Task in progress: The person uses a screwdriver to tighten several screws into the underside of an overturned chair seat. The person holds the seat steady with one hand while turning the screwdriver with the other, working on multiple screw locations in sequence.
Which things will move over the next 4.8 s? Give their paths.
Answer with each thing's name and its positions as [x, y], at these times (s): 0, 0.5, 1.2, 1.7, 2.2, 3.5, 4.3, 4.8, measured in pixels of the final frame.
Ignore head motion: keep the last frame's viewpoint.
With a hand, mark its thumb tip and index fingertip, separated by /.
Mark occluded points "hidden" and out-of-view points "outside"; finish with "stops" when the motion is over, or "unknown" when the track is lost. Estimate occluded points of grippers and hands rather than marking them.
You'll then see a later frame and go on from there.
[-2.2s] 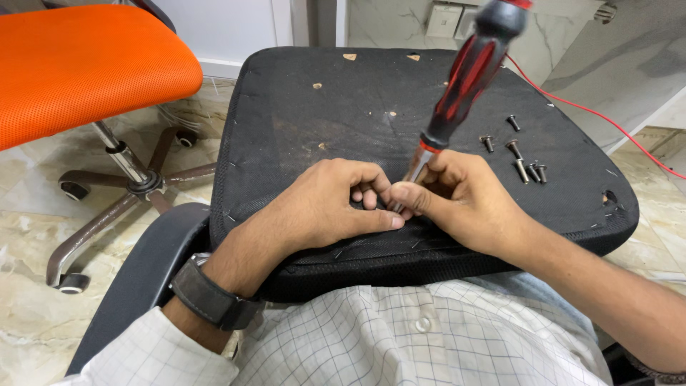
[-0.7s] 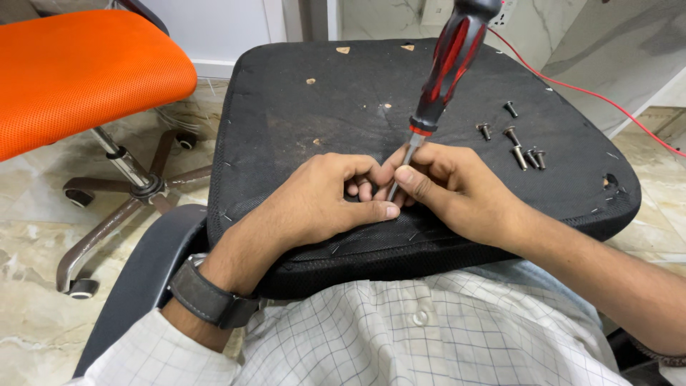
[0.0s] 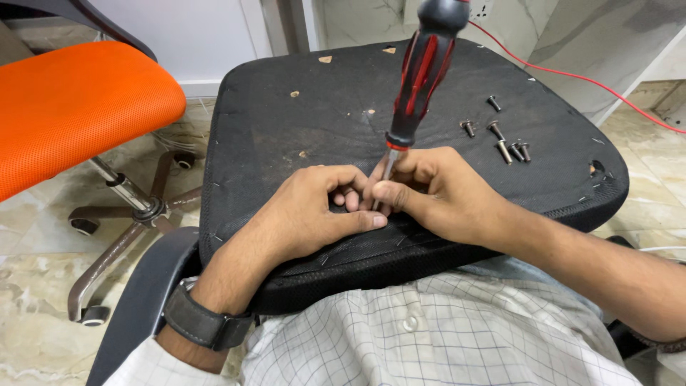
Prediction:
red and black screwdriver: [411, 105] [421, 99] [413, 102] [404, 101] [416, 105] [524, 116] [513, 110] [540, 95]
left hand: [381, 225]/[369, 211] [383, 222]/[367, 210] [381, 221]/[368, 212] [381, 222]/[365, 215] [380, 222]/[359, 216] [479, 267]/[481, 175] [432, 253]/[444, 154] [479, 246]/[444, 147]
right hand: [375, 188]/[364, 194] [382, 178]/[360, 188] [377, 186]/[367, 195] [376, 184]/[362, 198] [380, 179]/[363, 188] [512, 140]/[537, 143] [501, 138]/[523, 137] [527, 128]/[536, 107]

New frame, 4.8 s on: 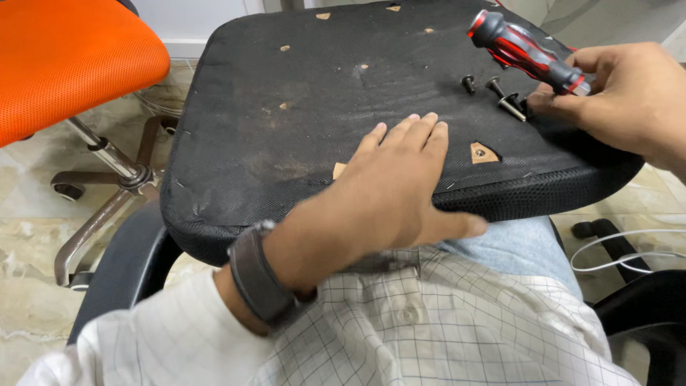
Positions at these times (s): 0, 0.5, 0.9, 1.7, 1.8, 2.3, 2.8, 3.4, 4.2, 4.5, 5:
red and black screwdriver: [549, 70] [532, 92] [536, 87] [480, 150] [484, 151] [495, 151] [497, 153] [506, 120] [603, 52] [594, 67] [583, 75]
left hand: [477, 227]/[444, 123] [479, 170]/[456, 124] [486, 224]/[454, 126] [493, 225]/[472, 137] [490, 227]/[470, 146] [499, 228]/[474, 139] [503, 228]/[483, 144] [497, 172]/[489, 141] [498, 168]/[488, 154] [488, 132]/[485, 120] [491, 158]/[497, 147]
right hand: [533, 106]/[543, 83] [526, 123]/[537, 109] [517, 125]/[522, 109] [496, 162]/[486, 138] [494, 162]/[489, 143] [500, 162]/[495, 147] [502, 163]/[500, 147] [495, 149]/[496, 150] [586, 63]/[588, 107] [574, 70]/[577, 116] [569, 74]/[562, 114]

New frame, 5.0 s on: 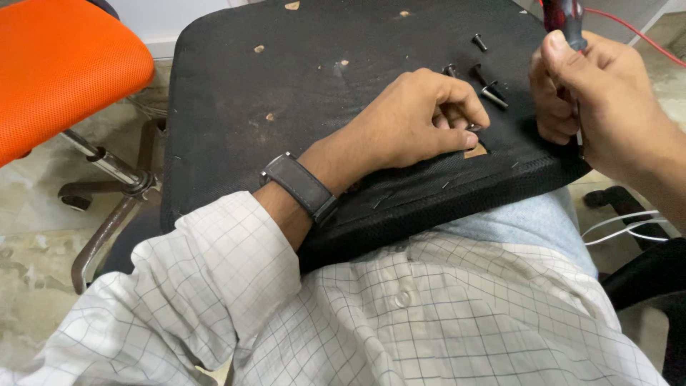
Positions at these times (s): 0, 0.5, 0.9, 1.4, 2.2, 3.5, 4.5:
red and black screwdriver: [569, 41] [558, 18] [563, 10] [578, 19] [521, 12] [543, 13] [551, 18]
left hand: [477, 137]/[483, 125] [480, 148]/[477, 133] [491, 137]/[484, 135] [486, 140]/[477, 135] [479, 143]/[452, 138] [482, 147]/[452, 141] [487, 152]/[451, 136]
right hand: [554, 40]/[549, 85] outside/[526, 50] [570, 5]/[530, 41] [554, 19]/[550, 29] [498, 73]/[479, 84] [495, 81]/[502, 79] [503, 76]/[496, 85]

